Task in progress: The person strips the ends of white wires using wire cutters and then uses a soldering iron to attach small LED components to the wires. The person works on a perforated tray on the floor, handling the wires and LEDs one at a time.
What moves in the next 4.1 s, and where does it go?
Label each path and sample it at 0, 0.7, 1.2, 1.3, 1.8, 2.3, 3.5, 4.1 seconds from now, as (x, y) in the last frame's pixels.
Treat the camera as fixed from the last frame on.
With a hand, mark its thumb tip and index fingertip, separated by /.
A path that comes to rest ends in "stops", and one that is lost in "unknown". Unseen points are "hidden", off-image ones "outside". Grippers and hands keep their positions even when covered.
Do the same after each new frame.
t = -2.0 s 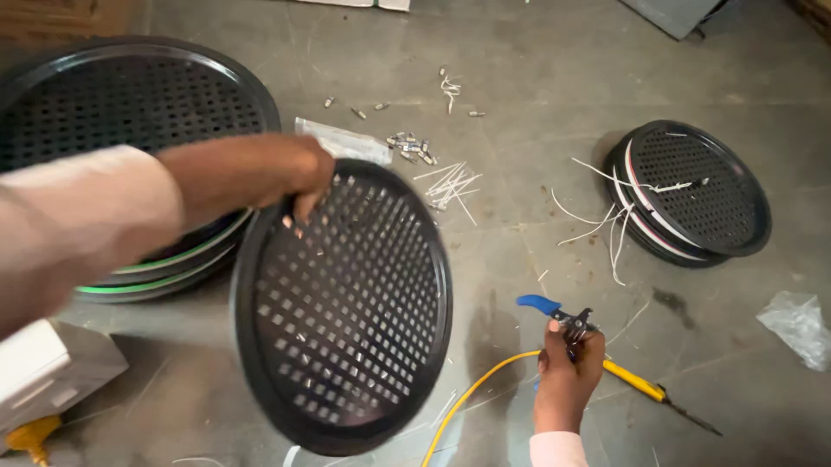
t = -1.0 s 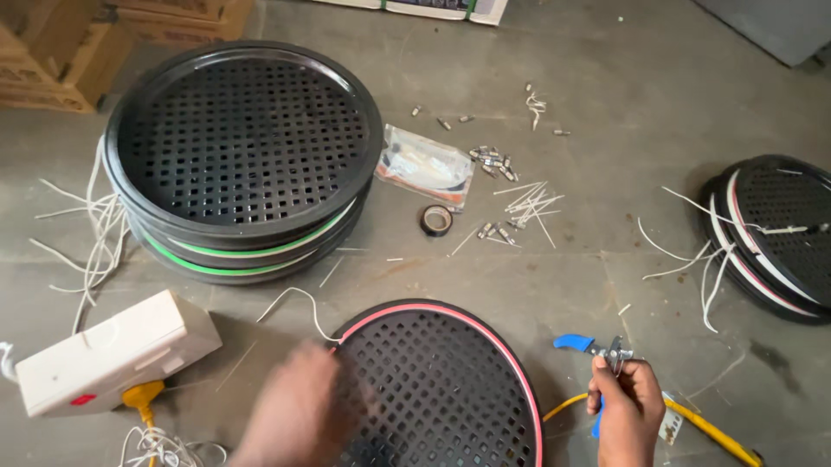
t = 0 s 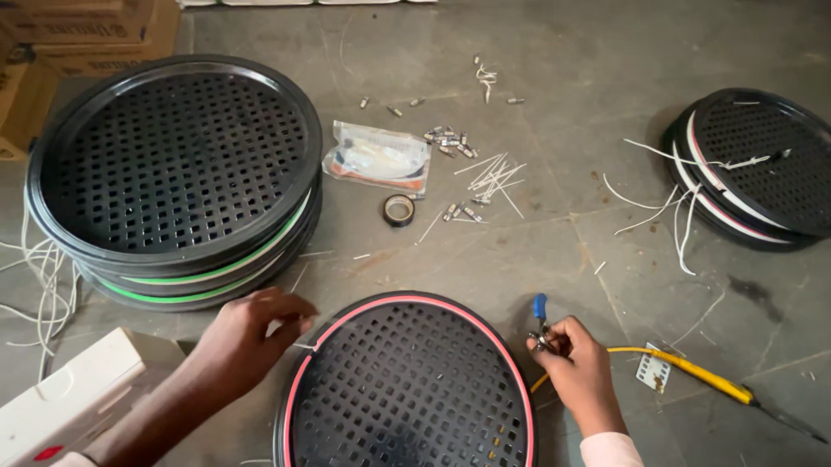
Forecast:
short white lead wire: (301, 342) (304, 347) (311, 351) (308, 351) (323, 355) (286, 337) (318, 347) (321, 347)
left hand: (305, 325)/(308, 313) (284, 343)/(289, 339) (288, 362)/(294, 354) (287, 357)/(292, 352) (311, 367)/(322, 355) (270, 328)/(250, 320) (311, 345)/(319, 335) (321, 329)/(313, 308)

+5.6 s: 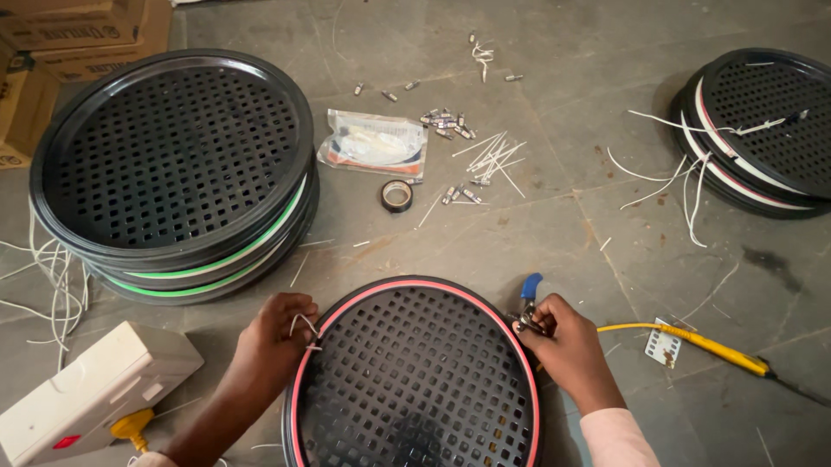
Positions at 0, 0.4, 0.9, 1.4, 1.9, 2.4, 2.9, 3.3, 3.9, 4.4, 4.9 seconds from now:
black perforated tray with red ring: (413, 385) (413, 385) (413, 385) (413, 385) (413, 385) (413, 385) (413, 385) (413, 385) (406, 384) (433, 353) (401, 339)
blue-handled wire cutters: (527, 309) (526, 309) (522, 306) (524, 308) (523, 308) (522, 310) (523, 311) (522, 307) (523, 311) (611, 290) (607, 285)
short white lead wire: (303, 322) (297, 336) (312, 323) (314, 331) (310, 334) (311, 342) (314, 345) (313, 341) (376, 354) (471, 374) (392, 393)
left hand: (308, 331)/(308, 307) (331, 353)/(333, 298) (317, 345)/(314, 330) (306, 344)/(305, 321) (321, 349)/(307, 332) (306, 331)/(318, 338) (311, 334)/(322, 338) (308, 334)/(315, 334) (325, 344)/(317, 350) (386, 408)/(378, 392) (344, 444)/(351, 426)
right hand: (522, 331)/(540, 325) (521, 332)/(539, 324) (518, 327)/(537, 322) (518, 329)/(538, 325) (517, 332)/(536, 326) (516, 330)/(535, 326) (517, 335)/(535, 327) (519, 333)/(537, 326) (517, 333)/(536, 327) (607, 299)/(616, 309) (603, 293)/(619, 309)

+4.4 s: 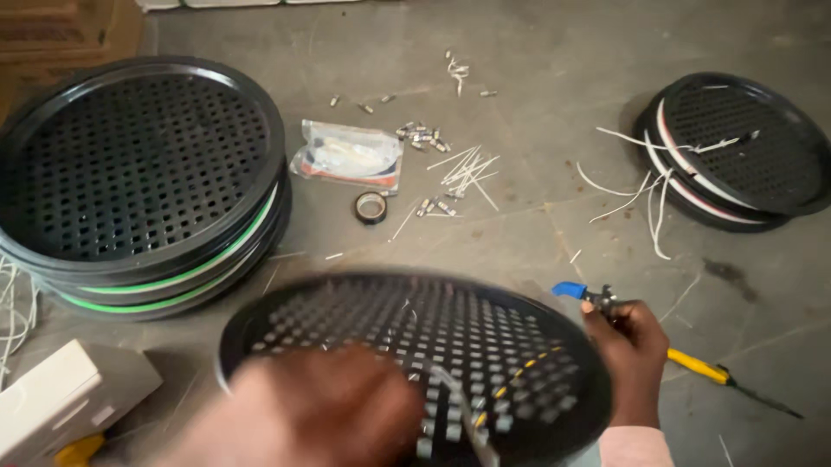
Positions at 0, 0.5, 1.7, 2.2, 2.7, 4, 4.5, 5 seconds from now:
black perforated tray with red ring: (415, 370) (386, 355) stops
blue-handled wire cutters: (592, 298) (588, 294) (575, 301) (570, 301) (565, 302) (575, 324) (413, 403) (397, 421)
short white lead wire: (454, 389) (379, 411) (384, 379) (375, 364) (375, 369) (379, 375) (373, 389) (374, 405)
left hand: (371, 428)/(362, 412) (331, 466)/(338, 447) (379, 388)/(380, 355) (382, 361)/(372, 355) (390, 348)/(377, 351) (384, 366)/(382, 371) (367, 392)/(374, 394) (369, 412)/(373, 411)
right hand: (588, 307)/(598, 317) (584, 302)/(601, 317) (565, 310)/(581, 320) (563, 311)/(578, 321) (559, 314)/(575, 322) (565, 324)/(566, 308) (423, 420)/(415, 390) (396, 442)/(399, 421)

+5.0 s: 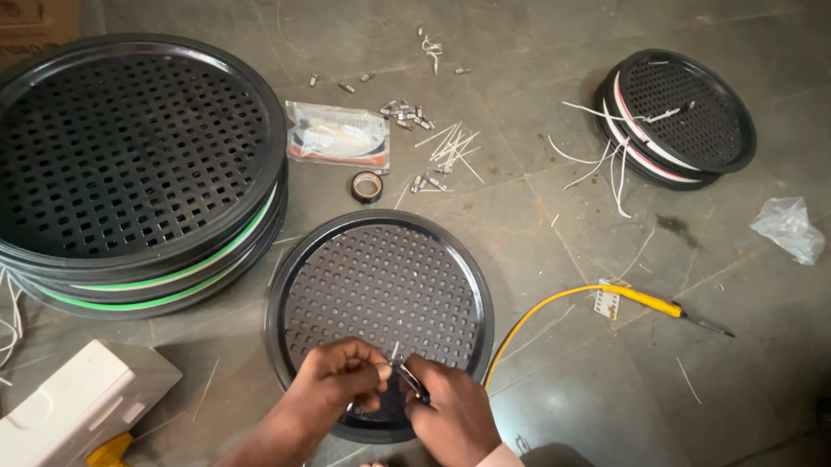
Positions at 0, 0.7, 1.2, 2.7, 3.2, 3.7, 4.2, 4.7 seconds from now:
blue-handled wire cutters: (410, 380) (422, 396) (428, 386) (385, 405) stops
short white lead wire: (387, 368) (387, 371) (376, 380) (348, 382) stops
left hand: (384, 374)/(386, 374) (384, 376)/(387, 377) (378, 386)/(353, 371) (326, 385)/(343, 384) (334, 390)/(345, 387) stops
right hand: (412, 398)/(412, 380) (403, 403)/(402, 395) (398, 387)/(402, 390) (396, 433)/(400, 406) (388, 444)/(391, 403) (389, 437)/(383, 399) (392, 437)/(385, 403) (387, 431)/(377, 393)

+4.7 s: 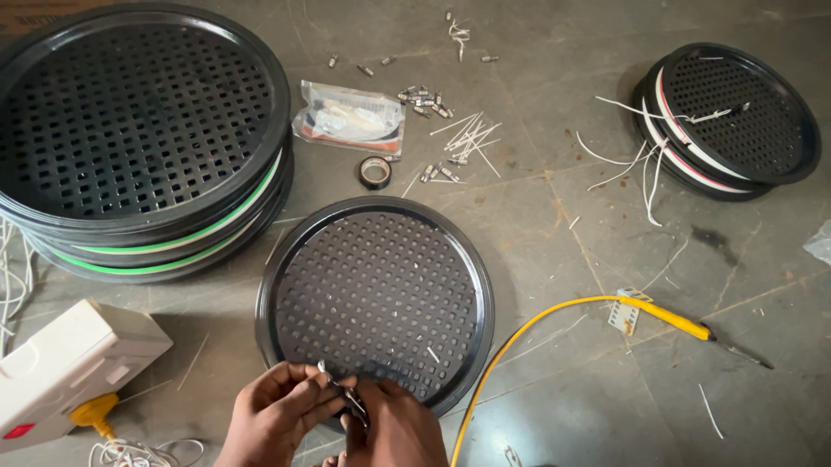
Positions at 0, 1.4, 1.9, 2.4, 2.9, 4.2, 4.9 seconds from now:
blue-handled wire cutters: (351, 400) (360, 373) (359, 373) (361, 379) (371, 363) (352, 382) (380, 356)
short white lead wire: (322, 370) (336, 368) (336, 369) (321, 359) (316, 358) (318, 367) (364, 348)
left hand: (312, 375)/(321, 374) (340, 375)/(334, 358) (339, 369)/(338, 366) (353, 372)/(336, 368) (329, 345)/(316, 355) (327, 372)/(323, 366) (281, 376)/(252, 350)
right hand: (352, 421)/(348, 381) (354, 388)/(366, 375) (345, 394)/(354, 371) (343, 390)/(352, 374) (360, 376)/(372, 365) (348, 401)/(355, 378) (366, 365)/(382, 355)

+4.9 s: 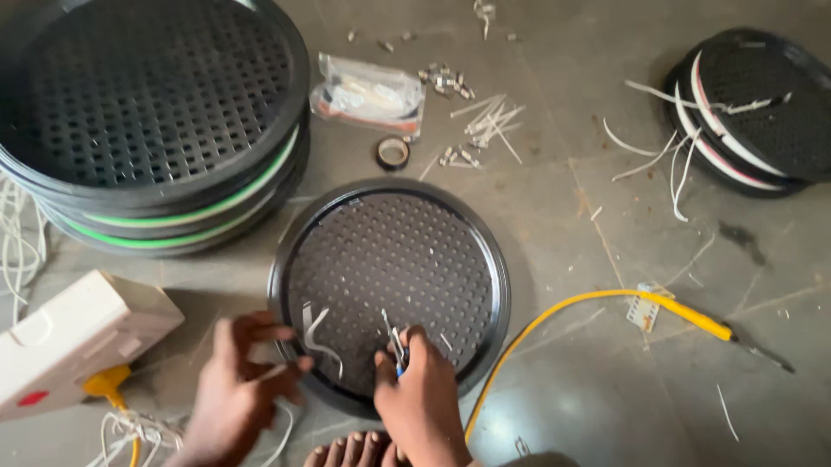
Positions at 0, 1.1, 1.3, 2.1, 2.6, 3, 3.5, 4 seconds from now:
blue-handled wire cutters: (396, 348) (412, 365) (402, 376) (415, 357) (414, 360) (390, 375) (371, 377) (369, 375)
long white wire: (145, 435) (253, 410) (310, 421) (364, 383) (322, 395) (354, 346) (339, 323) (337, 322)
left hand: (297, 363)/(269, 335) (306, 356)/(298, 339) (340, 367)/(343, 363) (364, 372)/(371, 357) (340, 352)/(344, 334) (353, 356)/(350, 355) (322, 332)/(338, 329) (326, 331)/(337, 329)
right hand: (382, 356)/(398, 347) (384, 357)/(390, 359) (369, 372)/(368, 377) (392, 352)/(381, 365) (383, 363)/(382, 374) (360, 371)/(370, 377) (353, 388)/(365, 379) (358, 383)/(369, 377)

